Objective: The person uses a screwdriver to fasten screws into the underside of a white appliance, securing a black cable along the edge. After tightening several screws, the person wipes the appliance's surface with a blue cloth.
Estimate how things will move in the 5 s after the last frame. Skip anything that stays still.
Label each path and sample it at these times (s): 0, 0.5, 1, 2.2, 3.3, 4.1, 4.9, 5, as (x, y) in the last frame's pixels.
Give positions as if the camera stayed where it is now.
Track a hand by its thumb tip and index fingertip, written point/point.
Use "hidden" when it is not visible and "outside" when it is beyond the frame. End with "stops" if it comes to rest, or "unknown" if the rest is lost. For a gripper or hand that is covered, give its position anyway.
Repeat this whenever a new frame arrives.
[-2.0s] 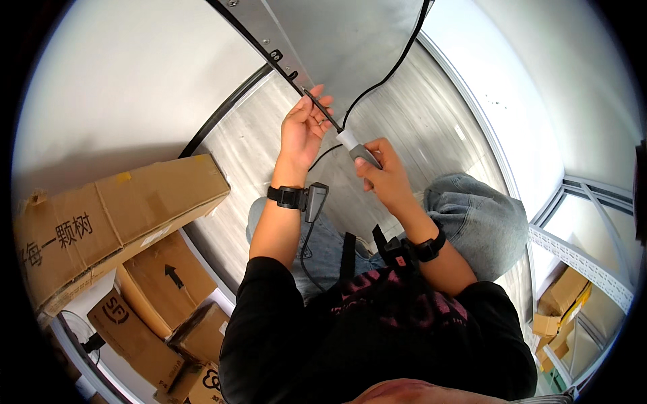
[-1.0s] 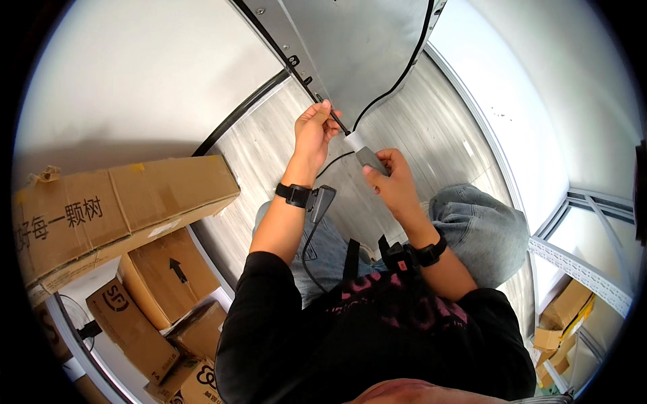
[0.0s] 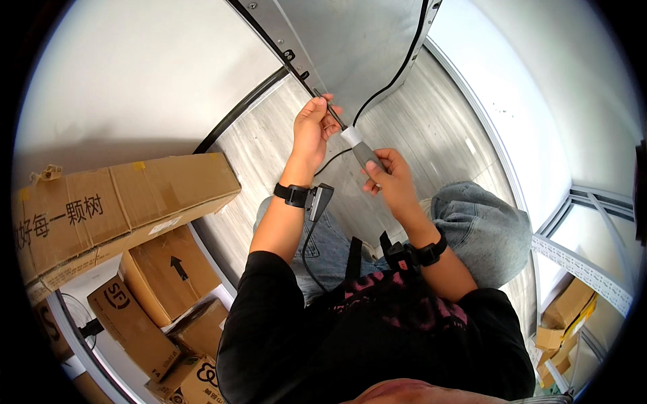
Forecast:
left hand: (323, 102)/(333, 98) (324, 101)/(330, 93) (325, 105)/(327, 90) (325, 102)/(323, 89) (316, 96)/(327, 87) (311, 97)/(322, 87) stops
right hand: (371, 157)/(370, 157) (370, 160)/(368, 159) (378, 157)/(369, 168) (379, 155)/(370, 166) (376, 155)/(369, 167) (375, 154)/(370, 160) (385, 156)/(378, 168) (387, 157)/(380, 168)

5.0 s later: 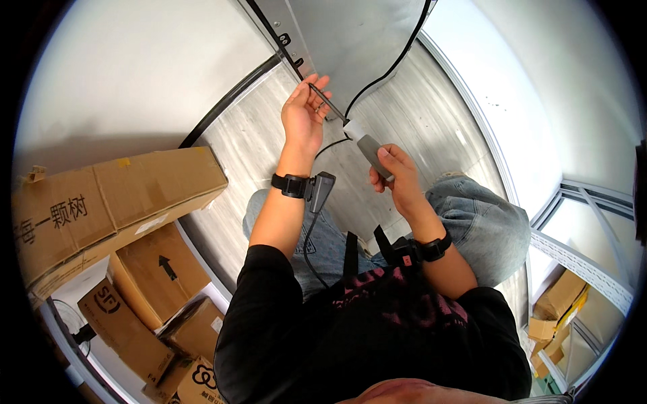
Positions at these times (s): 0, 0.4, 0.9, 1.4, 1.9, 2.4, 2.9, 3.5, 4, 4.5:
gray and white screwdriver: (355, 131) (361, 134) (457, 111) (486, 134) (489, 147) (469, 129) (447, 120) (429, 119) stops
small silver screw: hidden hidden hidden (496, 97) (485, 98) (463, 87) (425, 90) (399, 102) stops
left hand: (302, 86)/(315, 76) (307, 84)/(321, 75) (385, 82)/(397, 79) (469, 94)/(469, 96) (477, 99)/(478, 96) (449, 88)/(452, 90) (410, 94)/(414, 95) (386, 107)/(389, 108) stops
right hand: (382, 148)/(375, 159) (388, 152)/(383, 162) (492, 115)/(483, 129) (489, 143)/(485, 138) (489, 155)/(487, 150) (476, 138)/(471, 131) (456, 129)/(453, 120) (439, 129)/(437, 118) stops

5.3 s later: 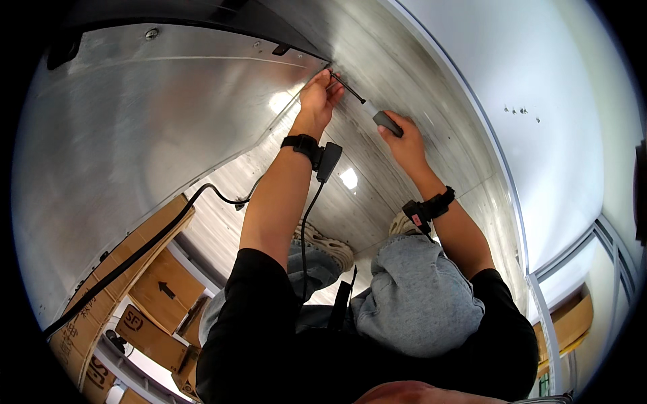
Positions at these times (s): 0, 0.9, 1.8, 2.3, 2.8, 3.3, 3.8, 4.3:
gray and white screwdriver: (370, 108) (362, 105) (363, 99) (361, 100) (362, 101) (367, 105) (439, 132) (501, 170)
left hand: (324, 71)/(330, 72) (321, 67)/(326, 66) (337, 71)/(344, 72) (336, 74)/(336, 69) (337, 75)/(328, 68) (346, 78)/(325, 68) (434, 98)/(431, 78) (499, 103)/(502, 94)
right hand: (380, 129)/(387, 112) (374, 121)/(379, 119) (388, 111)/(381, 117) (386, 112)/(378, 127) (387, 114)/(380, 126) (396, 119)/(382, 136) (439, 157)/(444, 146) (493, 190)/(494, 186)

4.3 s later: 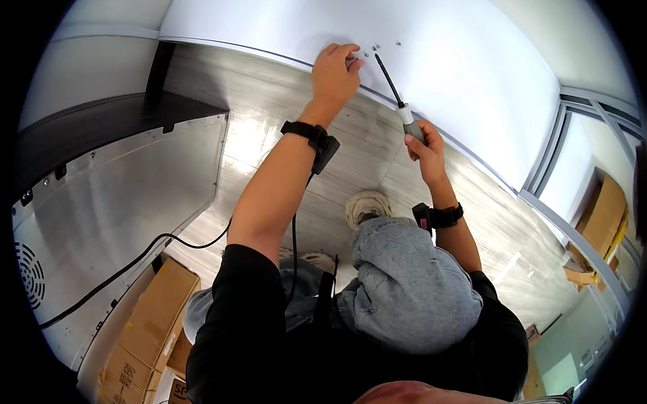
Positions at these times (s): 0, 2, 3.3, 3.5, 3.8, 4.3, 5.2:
gray and white screwdriver: (404, 113) (269, 158) (265, 154) stops
small silver screw: (357, 55) (235, 142) (228, 141) stops
left hand: (359, 59)/(357, 50) (232, 144)/(236, 140) (235, 143)/(234, 141) stops
right hand: (406, 135)/(408, 131) (278, 173)/(286, 160) (275, 156)/(280, 152) (280, 157)/(286, 153) (281, 149)/(284, 155) (280, 156)/(284, 168) (283, 150)/(288, 163)

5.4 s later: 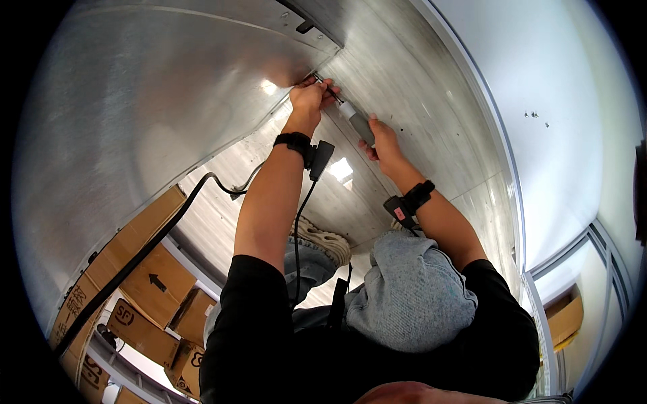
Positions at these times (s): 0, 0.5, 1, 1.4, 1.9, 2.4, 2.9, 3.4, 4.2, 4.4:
gray and white screwdriver: (347, 109) (345, 112) (346, 109) (347, 111) (412, 128) (497, 168) (481, 151) (404, 135) (314, 140) (313, 140)
small silver screw: (527, 114) (527, 114) (527, 114) (527, 114) (527, 114) (527, 114) (497, 89) (349, 95) (284, 125) (277, 117)
left hand: (324, 83)/(318, 80) (327, 86)/(329, 84) (329, 89)/(332, 84) (332, 98)/(329, 86) (404, 95)/(405, 92) (508, 109)/(511, 99) (484, 79)/(488, 81) (341, 90)/(351, 90) (282, 123)/(290, 120) (277, 113)/(284, 112)
right hand: (369, 121)/(365, 131) (360, 127)/(358, 136) (356, 117)/(360, 132) (359, 123)/(361, 134) (412, 150)/(412, 149) (487, 186)/(480, 181) (480, 173)/(475, 159) (416, 154)/(416, 139) (341, 153)/(342, 135) (331, 159)/(340, 142)

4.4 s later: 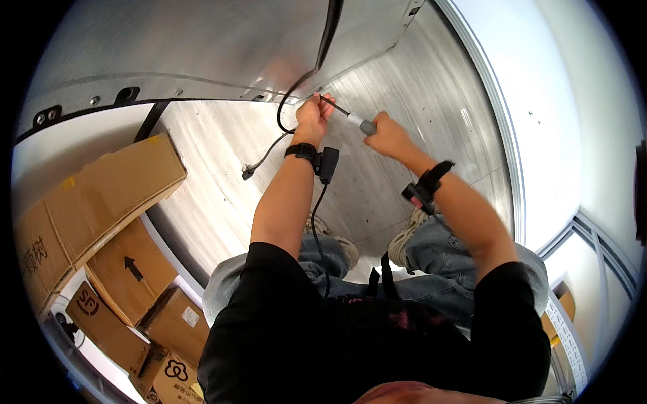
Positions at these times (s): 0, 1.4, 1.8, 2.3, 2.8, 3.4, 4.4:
gray and white screwdriver: (355, 119) (344, 123) stops
right hand: (371, 137)/(378, 124) (347, 139)/(351, 139) (345, 140)/(350, 138) (345, 140)/(355, 140) (355, 139)/(357, 141) (353, 141)/(354, 146) (355, 135)/(352, 146)

